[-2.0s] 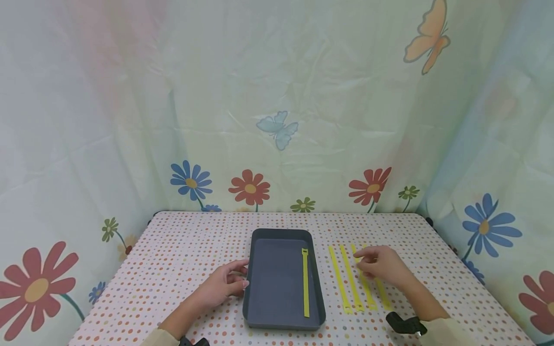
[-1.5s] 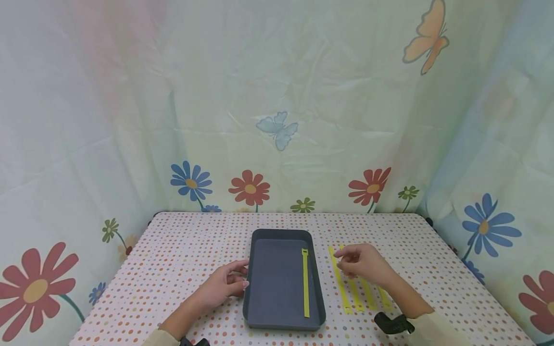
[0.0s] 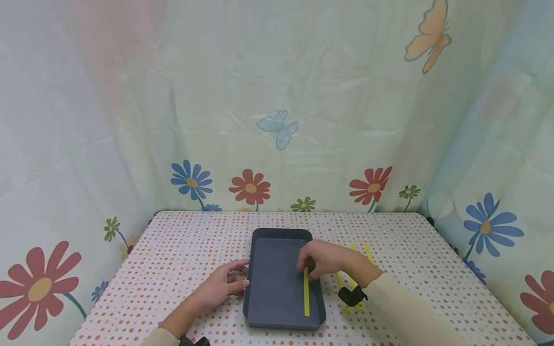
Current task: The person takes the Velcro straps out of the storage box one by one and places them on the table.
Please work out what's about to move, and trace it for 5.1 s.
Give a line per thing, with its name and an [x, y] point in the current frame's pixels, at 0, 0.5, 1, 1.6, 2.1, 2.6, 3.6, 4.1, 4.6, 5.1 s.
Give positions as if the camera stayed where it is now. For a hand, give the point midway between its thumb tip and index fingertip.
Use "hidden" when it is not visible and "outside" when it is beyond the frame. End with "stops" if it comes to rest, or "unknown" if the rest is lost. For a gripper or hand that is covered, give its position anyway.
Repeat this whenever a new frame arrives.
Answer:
yellow Velcro strap: [306, 281] [306, 281] [306, 280] [304, 279] [303, 279] [300, 278] [283, 263] [285, 261] [286, 262] [290, 263]
right hand: [317, 275] [318, 278] [318, 277] [316, 277] [318, 277] [316, 277] [298, 266] [294, 261] [294, 257] [299, 254]

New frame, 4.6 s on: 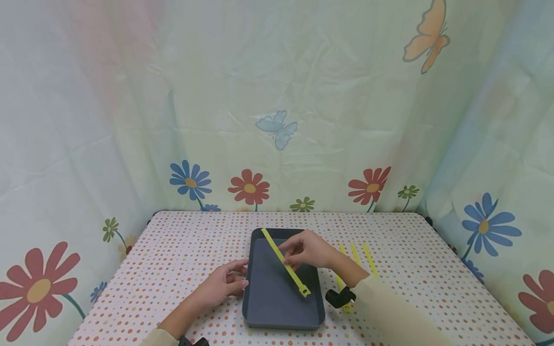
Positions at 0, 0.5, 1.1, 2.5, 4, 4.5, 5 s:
yellow Velcro strap: [285, 262] [289, 263] [303, 262] [350, 268] [387, 272] stops
right hand: [293, 257] [298, 254] [312, 250] [361, 257] [398, 265] stops

